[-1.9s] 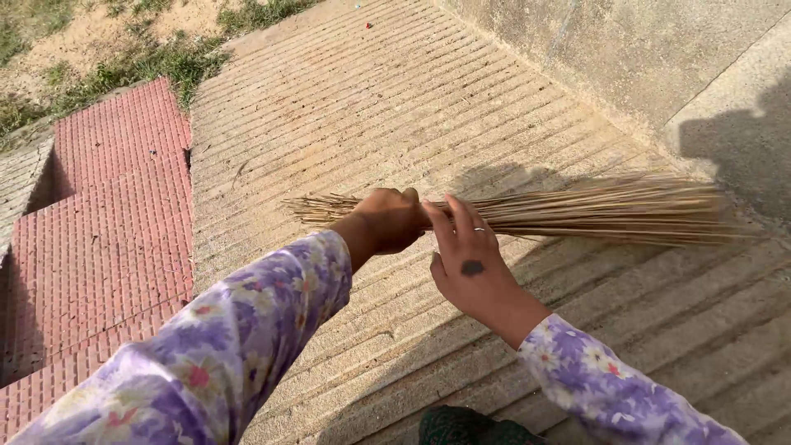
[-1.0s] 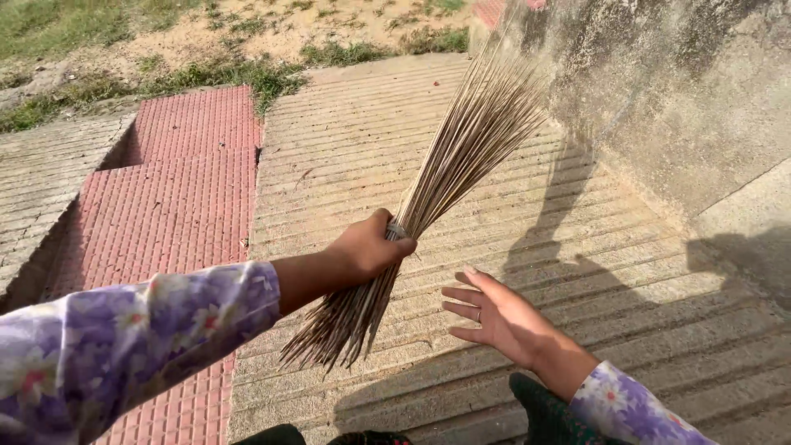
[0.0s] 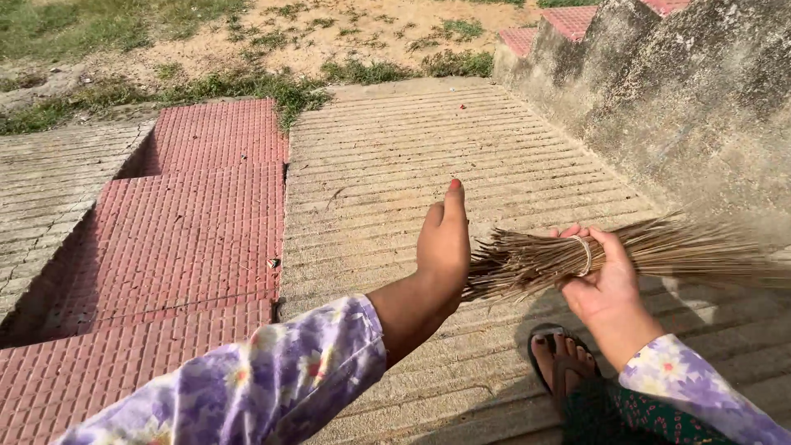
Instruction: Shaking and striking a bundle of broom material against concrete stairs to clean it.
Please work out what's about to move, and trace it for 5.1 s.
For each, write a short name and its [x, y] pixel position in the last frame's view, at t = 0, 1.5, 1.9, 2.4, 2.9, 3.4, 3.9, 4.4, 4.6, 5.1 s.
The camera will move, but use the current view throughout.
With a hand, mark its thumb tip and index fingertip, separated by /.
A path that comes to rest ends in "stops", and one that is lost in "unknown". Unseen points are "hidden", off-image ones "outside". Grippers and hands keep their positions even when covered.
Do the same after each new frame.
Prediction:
tied stick broom: [630, 250] [457, 206] [530, 243] [529, 198] [597, 248] [382, 127] [586, 242] [290, 113] [433, 150] [365, 200]
left hand: [458, 184]/[461, 206] [381, 255]/[350, 236] [419, 263]/[436, 181] [470, 163]/[459, 149] [490, 229]/[492, 206] [373, 152]/[353, 150] [483, 254]/[464, 221] [264, 156]/[231, 154] [372, 195]/[338, 187] [318, 207]/[294, 192]
right hand: [597, 227]/[596, 230] [419, 208]/[414, 217] [476, 221]/[458, 230] [553, 281]/[520, 273] [558, 288]/[553, 268] [527, 287]/[513, 286] [440, 302]/[429, 304] [437, 308]/[428, 310] [436, 299]/[428, 300] [462, 295]/[453, 296]

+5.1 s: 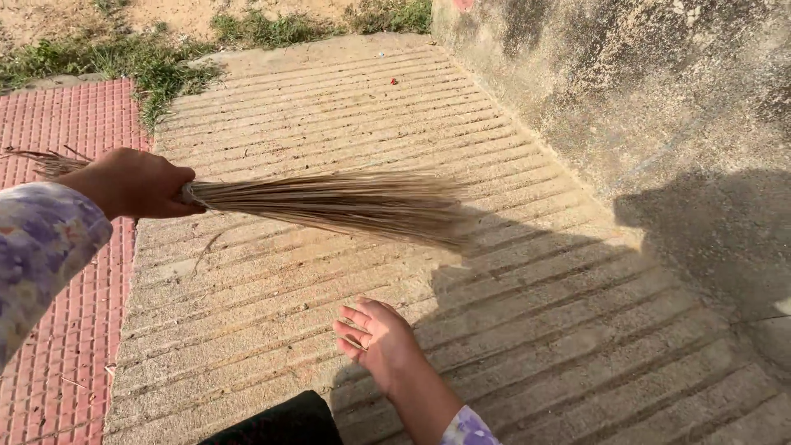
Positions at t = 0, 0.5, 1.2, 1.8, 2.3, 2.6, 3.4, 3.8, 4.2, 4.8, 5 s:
tied stick broom: [266, 198] [311, 203] [395, 240] [265, 149] [235, 206] [333, 237] [480, 239] [530, 165] [481, 182] [410, 152] [314, 117]
left hand: [205, 209]/[176, 193] [223, 226]/[191, 214] [271, 258]/[257, 231] [197, 203]/[161, 197] [181, 238]/[144, 228] [213, 256]/[194, 233] [410, 228]/[387, 200] [424, 194]/[423, 157] [370, 169]/[377, 143] [328, 189]/[328, 152] [284, 201]/[266, 163]
right hand: [365, 299]/[360, 299] [341, 299]/[333, 299] [340, 302]/[334, 303] [332, 305]/[325, 306] [315, 333]/[306, 337] [308, 328]/[299, 331] [439, 228]/[434, 247] [473, 148]/[460, 157] [465, 151]/[449, 153] [380, 145]/[370, 148] [299, 132]/[297, 140]

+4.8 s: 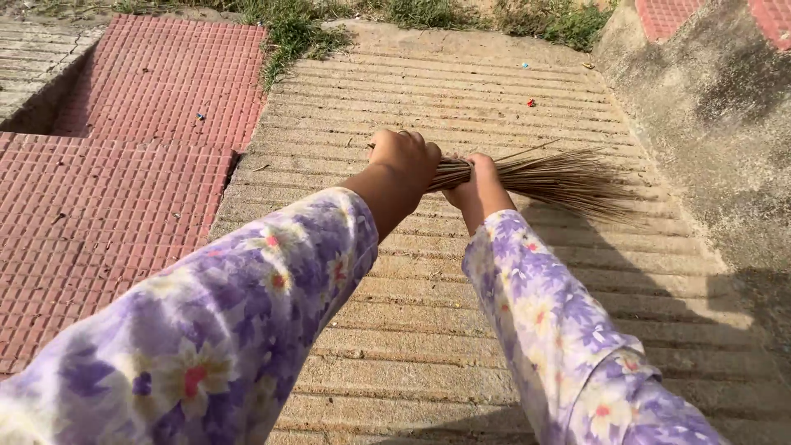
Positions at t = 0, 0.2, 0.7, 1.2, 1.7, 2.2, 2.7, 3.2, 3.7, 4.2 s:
tied stick broom: [507, 177] [415, 111] [407, 169] [344, 79] [383, 155] [456, 214] [474, 135] [492, 216] [465, 132] [343, 103]
left hand: [408, 197]/[420, 156] [359, 202]/[353, 154] [247, 127]/[273, 76] [272, 163]/[255, 114] [241, 152]/[220, 110] [315, 178]/[330, 138] [424, 185]/[419, 164] [374, 172]/[398, 147] [407, 177]/[402, 151] [323, 209]/[318, 189]
right hand: [470, 154]/[458, 153] [390, 119]/[385, 126] [342, 100]/[332, 103] [310, 82]/[307, 89] [318, 123]/[319, 151] [399, 162]/[398, 185] [438, 138]/[433, 148] [444, 174]/[445, 202] [425, 134]/[424, 142] [410, 143]/[371, 90]

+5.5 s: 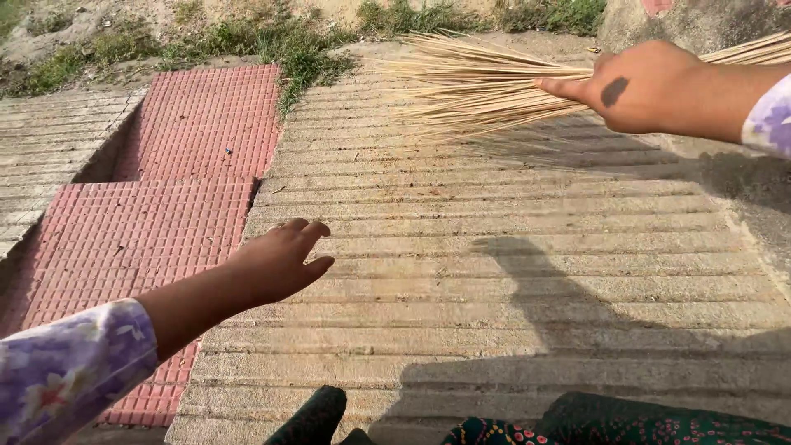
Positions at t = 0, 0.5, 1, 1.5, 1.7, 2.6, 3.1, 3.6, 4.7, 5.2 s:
tied stick broom: [569, 90] [594, 110] [574, 118] [465, 231] [578, 107] [577, 114] [517, 167] [443, 195] [233, 337] [277, 185]
left hand: [329, 262]/[320, 231] [345, 244]/[334, 205] [334, 241]/[309, 189] [334, 273]/[313, 239] [323, 279]/[304, 251] [318, 307]/[309, 300] [378, 241]/[368, 238] [283, 238]/[273, 239] [162, 293]/[122, 313] [227, 268]/[190, 287]
right hand: [605, 100]/[530, 96] [618, 127]/[557, 110] [597, 125]/[546, 116] [519, 206]/[470, 209] [578, 125]/[582, 98] [563, 138]/[567, 108] [501, 181]/[526, 149] [497, 221]/[448, 182] [297, 303]/[248, 309] [315, 208]/[278, 178]

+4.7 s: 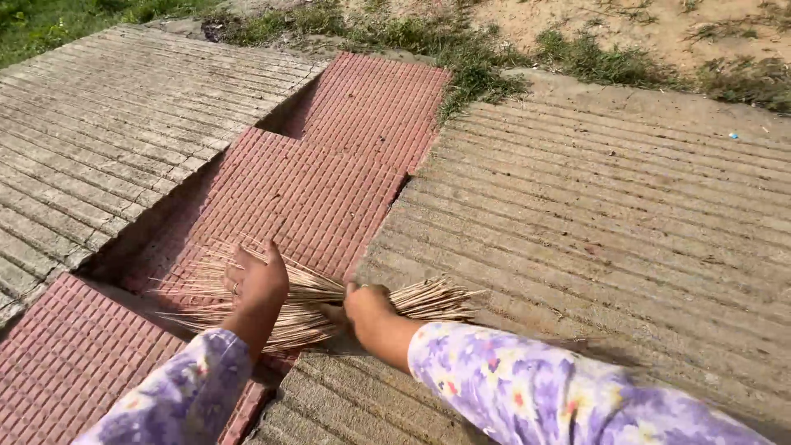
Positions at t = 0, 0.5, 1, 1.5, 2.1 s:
tied stick broom: [315, 307] [406, 184] [439, 184] [298, 273] [425, 230]
left hand: [273, 242]/[235, 245] [329, 239]/[292, 243] [309, 280]/[315, 280] [292, 293]/[309, 274] [404, 233]/[384, 244]
right hand: [380, 300]/[335, 285] [432, 219]/[409, 178] [468, 208]/[443, 178] [350, 274]/[322, 261] [480, 279]/[455, 230]

